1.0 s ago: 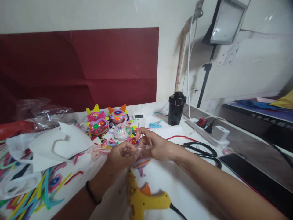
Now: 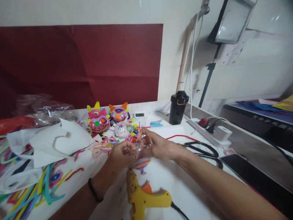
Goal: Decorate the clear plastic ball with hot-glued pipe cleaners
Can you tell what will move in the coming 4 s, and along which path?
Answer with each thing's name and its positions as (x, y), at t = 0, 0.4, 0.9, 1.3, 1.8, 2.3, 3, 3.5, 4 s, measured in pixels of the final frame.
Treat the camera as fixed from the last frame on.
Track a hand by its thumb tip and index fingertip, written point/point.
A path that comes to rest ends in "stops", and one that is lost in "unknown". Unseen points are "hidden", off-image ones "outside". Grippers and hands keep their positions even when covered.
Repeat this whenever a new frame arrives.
clear plastic ball with rainbow pipe cleaner rings: (141, 156) (141, 156) (136, 151) (129, 146) (119, 147) (124, 150) (126, 153) stops
yellow hot glue gun: (143, 198) (143, 198) (143, 198) (136, 196) (138, 186) (148, 143) (148, 140) (146, 139) (145, 140)
left hand: (140, 155)/(135, 151) (139, 151)/(136, 148) (134, 143)/(132, 144) (126, 139)/(125, 139) (116, 140)/(114, 141) (121, 146)/(119, 144) (123, 147)/(121, 145) stops
right hand: (142, 156)/(139, 140) (143, 153)/(142, 138) (146, 171)/(144, 171) (136, 200)/(132, 191) (155, 195)/(134, 178) (154, 151)/(151, 137) (156, 145)/(152, 131) (154, 142)/(150, 132) (153, 144)/(151, 131)

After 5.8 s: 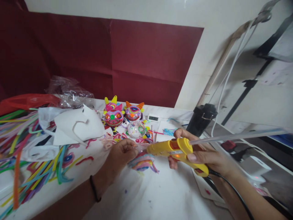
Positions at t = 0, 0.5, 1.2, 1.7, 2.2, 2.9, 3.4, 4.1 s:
clear plastic ball with rainbow pipe cleaner rings: (141, 157) (139, 152) (136, 149) (141, 152) (142, 154) (147, 154) (152, 157) (155, 155)
yellow hot glue gun: (176, 150) (184, 175) (134, 211) (146, 219) stops
left hand: (139, 151)/(136, 148) (135, 146)/(131, 143) (133, 145)/(130, 141) (138, 150)/(134, 145) (139, 154)/(137, 149) (146, 154)/(143, 150) (153, 149)/(151, 146) (154, 142)/(155, 143)
right hand: (189, 160)/(180, 140) (200, 189)/(184, 162) (147, 219)/outside (147, 154)/(142, 136) (147, 157)/(142, 142) (150, 159)/(148, 140) (158, 154)/(155, 137) (163, 151)/(159, 134)

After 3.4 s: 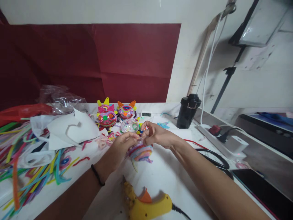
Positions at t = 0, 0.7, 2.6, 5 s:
clear plastic ball with rainbow pipe cleaner rings: (140, 149) (143, 146) (127, 150) (111, 133)
left hand: (140, 141)/(139, 139) (141, 134)/(142, 136) (123, 156)/(119, 153) (103, 135)/(95, 131)
right hand: (146, 145)/(143, 130) (150, 142)/(147, 127) (129, 148)/(125, 142) (149, 135)/(150, 133)

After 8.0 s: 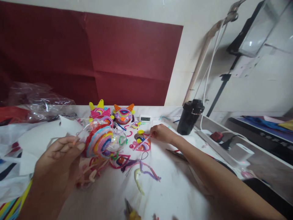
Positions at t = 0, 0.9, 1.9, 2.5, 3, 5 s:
clear plastic ball with rainbow pipe cleaner rings: (98, 139) (90, 136) (86, 136) (99, 141) (124, 158) (122, 157)
bunch of curled pale pink pipe cleaners: (90, 173) (90, 173) (104, 144) (120, 131) (124, 133) (125, 144)
left hand: (87, 146)/(77, 140) (75, 142)/(65, 138) (71, 141)/(61, 138) (87, 144)/(82, 142) (120, 157)/(114, 156) (113, 152)/(116, 143)

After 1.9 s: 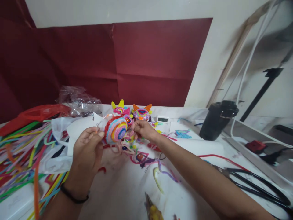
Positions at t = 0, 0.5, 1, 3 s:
clear plastic ball with rainbow pipe cleaner rings: (114, 129) (124, 134) (146, 152) (144, 152)
bunch of curled pale pink pipe cleaners: (128, 137) (143, 127) (146, 129) (147, 140)
left hand: (104, 132)/(97, 129) (116, 136)/(111, 133) (142, 151)/(137, 150) (136, 145)/(138, 138)
right hand: (129, 127)/(128, 127) (147, 117)/(148, 116) (153, 124)/(156, 124) (180, 198)/(174, 190)

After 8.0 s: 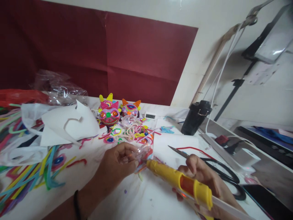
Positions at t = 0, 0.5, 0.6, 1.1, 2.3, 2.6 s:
clear plastic ball with rainbow pipe cleaner rings: (142, 156) (142, 157) (141, 157) (137, 155) (121, 137) (116, 132)
yellow hot glue gun: (181, 182) (183, 186) (183, 189) (184, 193) (148, 214) (148, 214)
left hand: (135, 162)/(136, 154) (136, 161)/(136, 154) (136, 161)/(135, 154) (136, 156)/(133, 148) unknown
right hand: (199, 208)/(192, 174) (197, 200)/(192, 176) (203, 202)/(190, 175) (193, 204)/(192, 181) (130, 170)/(127, 169) (130, 159)/(125, 166)

